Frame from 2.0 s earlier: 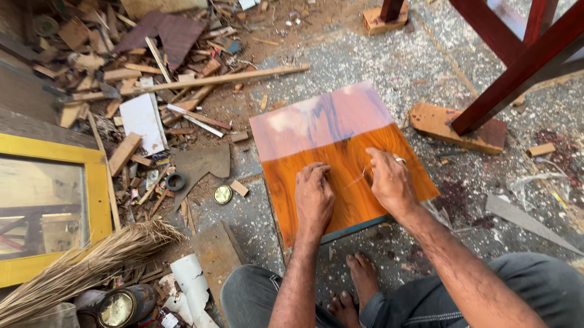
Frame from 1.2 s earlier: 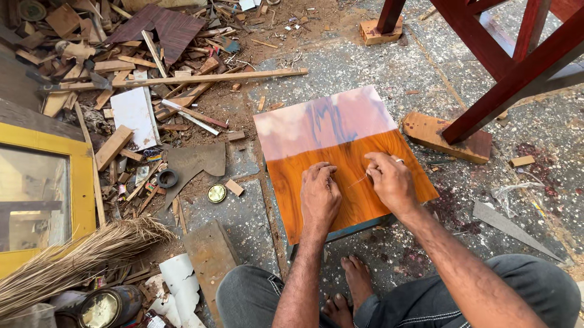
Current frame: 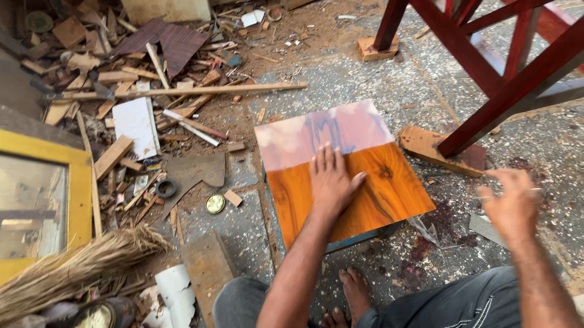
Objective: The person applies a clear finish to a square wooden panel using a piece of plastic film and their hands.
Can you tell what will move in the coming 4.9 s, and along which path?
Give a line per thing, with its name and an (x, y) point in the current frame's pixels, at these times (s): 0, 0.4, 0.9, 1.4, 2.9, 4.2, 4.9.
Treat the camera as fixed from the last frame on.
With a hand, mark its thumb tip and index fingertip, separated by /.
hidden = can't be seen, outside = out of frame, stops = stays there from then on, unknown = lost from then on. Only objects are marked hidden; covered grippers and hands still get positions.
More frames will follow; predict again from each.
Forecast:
glossy square wooden panel: (340, 170) (340, 170) (340, 170) (340, 170) (343, 173) (342, 170) (327, 172)
left hand: (364, 172)/(336, 146) (473, 241)/(463, 219) (363, 249)/(337, 213) (405, 283)/(393, 264) (288, 246)/(284, 247) (267, 132)/(260, 130) (344, 111)/(335, 106)
right hand: (479, 189)/(489, 173) (503, 181)/(507, 171) (513, 194)/(511, 187) (454, 228)/(458, 214) (425, 197)/(429, 197) (303, 252)/(298, 238) (418, 215)/(415, 203)

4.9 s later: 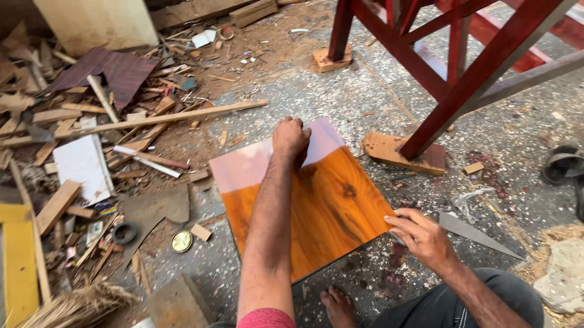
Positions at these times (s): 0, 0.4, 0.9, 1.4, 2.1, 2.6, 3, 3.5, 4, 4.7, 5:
glossy square wooden panel: (297, 198) (300, 196) (298, 196) (299, 196) (300, 196) (306, 198) (301, 196) (302, 191) (299, 192) (309, 183) (318, 189)
left hand: (309, 131)/(299, 127) (313, 126)/(310, 123) (309, 128)/(309, 125) (309, 130)/(309, 127) (319, 130)/(306, 120) (286, 272)/(254, 255) (259, 280)/(253, 274) (265, 274)/(263, 270) (270, 272)/(267, 265) (285, 267)/(278, 261) (287, 268)/(281, 264)
right hand: (393, 232)/(389, 220) (398, 227)/(389, 218) (395, 228)/(387, 218) (393, 228)/(385, 220) (394, 230)/(388, 221) (338, 215)/(342, 182) (309, 239)/(304, 206) (252, 246)/(242, 212) (237, 253)/(229, 217) (213, 242)/(195, 223) (176, 173)/(176, 160)

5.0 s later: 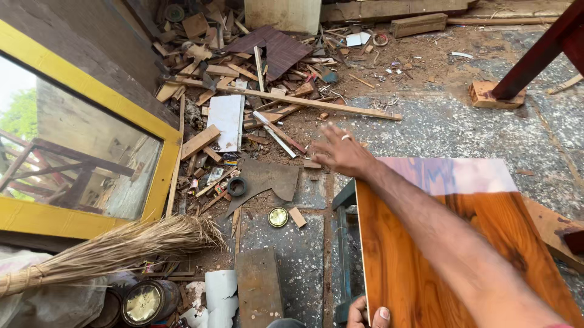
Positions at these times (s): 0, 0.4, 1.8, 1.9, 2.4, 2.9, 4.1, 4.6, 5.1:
glossy square wooden panel: (456, 239) (456, 233) (467, 255) (463, 255) (468, 268) (460, 247) (449, 237) (459, 235) (459, 239)
left hand: (381, 304)/(371, 295) (382, 302)/(377, 291) (378, 303)/(374, 289) (372, 302)/(368, 288) (379, 314)/(358, 295) (530, 317)/(493, 256) outside/(483, 262) (416, 303)/(388, 264) (404, 303)/(368, 270)
right hand: (314, 161)/(314, 147) (354, 276)/(329, 248) (368, 282)/(362, 256) (373, 290)/(373, 271) (525, 296)/(540, 259) (480, 218)/(500, 188) (427, 182)/(435, 154) (374, 204)/(375, 171) (368, 248)/(364, 207)

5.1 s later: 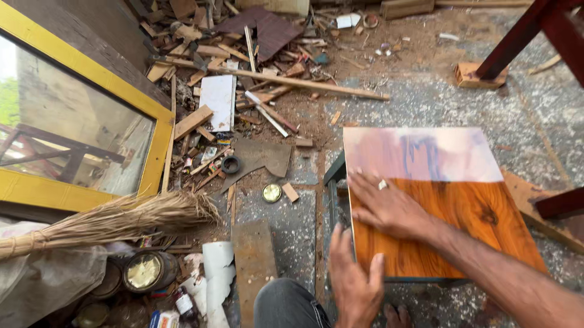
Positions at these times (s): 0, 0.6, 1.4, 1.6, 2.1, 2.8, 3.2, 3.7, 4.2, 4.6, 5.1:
glossy square wooden panel: (433, 196) (428, 193) (437, 211) (437, 210) (441, 212) (438, 211) (438, 201) (431, 198) (434, 195) (433, 199) (431, 206)
left hand: (384, 255)/(352, 229) (371, 255)/(363, 259) (359, 256)/(356, 248) (364, 259)/(360, 250) (357, 268)/(359, 255) (359, 269)/(356, 254) (361, 269)/(359, 257) (363, 269)/(361, 258) (363, 268)/(363, 257) (363, 270)/(362, 258) (354, 268)/(352, 253)
right hand: (352, 211)/(350, 175) (311, 132)/(314, 110) (426, 220)/(434, 199) (398, 230)/(404, 208) (358, 239)/(364, 211) (358, 246)/(369, 208) (342, 172)/(347, 148) (362, 236)/(360, 206) (339, 138)/(341, 122) (317, 194)/(312, 166) (429, 221)/(437, 194)

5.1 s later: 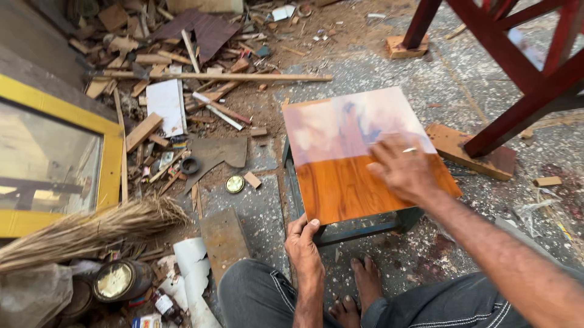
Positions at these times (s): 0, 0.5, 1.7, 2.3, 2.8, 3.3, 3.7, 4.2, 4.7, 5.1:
glossy square wooden panel: (365, 153) (369, 155) (357, 157) (360, 156) (364, 146) (360, 145) (358, 143) (357, 143) (348, 143) (349, 142)
left hand: (314, 222)/(312, 211) (315, 222)/(314, 213) (401, 189)/(391, 166) (410, 192)/(383, 156) (378, 222)/(373, 212) (378, 218)/(376, 215) (379, 216)/(377, 214) (383, 217)/(374, 208) (315, 207)/(311, 208) (311, 203)/(313, 207)
right hand: (369, 168)/(372, 145) (312, 196)/(308, 170) (398, 167)/(403, 143) (368, 115)/(379, 94) (347, 171)/(345, 143) (307, 129)/(303, 106) (312, 155)/(300, 136) (300, 145)/(297, 120) (295, 152)/(293, 129) (273, 136)/(281, 109)

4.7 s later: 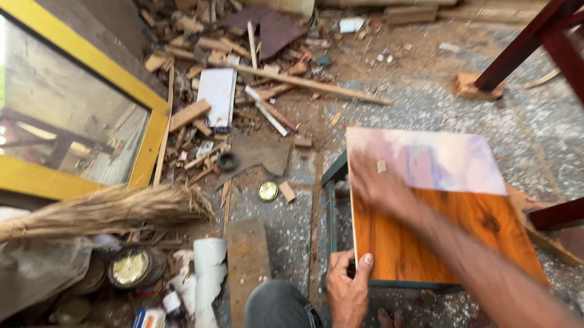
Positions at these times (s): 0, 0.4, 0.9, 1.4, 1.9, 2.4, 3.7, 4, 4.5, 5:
glossy square wooden panel: (435, 200) (437, 201) (435, 204) (448, 217) (446, 211) (444, 208) (447, 205) stops
left hand: (369, 256)/(361, 252) (366, 250)/(363, 252) (362, 252)/(361, 253) (359, 252)/(357, 252) (361, 253)/(353, 251) (357, 251)/(349, 248) (462, 177)/(431, 140) (455, 279)/(429, 223) (467, 281)/(440, 221) (394, 237)/(366, 204)
right hand: (354, 183)/(355, 157) (334, 160)/(347, 131) (444, 231)/(446, 201) (382, 246)/(382, 218) (457, 244)/(458, 212) (397, 242)/(401, 211) (503, 272)/(507, 243) (465, 259)/(478, 226) (407, 141)/(414, 119) (428, 253)/(429, 215)

